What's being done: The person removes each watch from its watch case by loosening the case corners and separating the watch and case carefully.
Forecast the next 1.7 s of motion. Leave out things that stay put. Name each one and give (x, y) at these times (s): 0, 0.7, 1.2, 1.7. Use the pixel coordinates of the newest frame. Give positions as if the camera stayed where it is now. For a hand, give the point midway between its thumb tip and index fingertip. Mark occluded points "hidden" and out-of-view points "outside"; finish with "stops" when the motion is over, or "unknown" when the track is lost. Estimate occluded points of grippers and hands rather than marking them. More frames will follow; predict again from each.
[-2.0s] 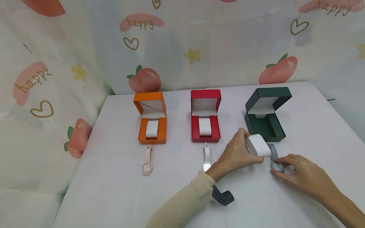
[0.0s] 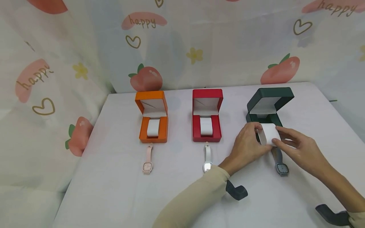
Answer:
white watch cushion: (269, 134) (270, 125) stops
left hand: (271, 136) (274, 131) stops
right hand: (281, 135) (281, 127) (281, 125) (278, 127)

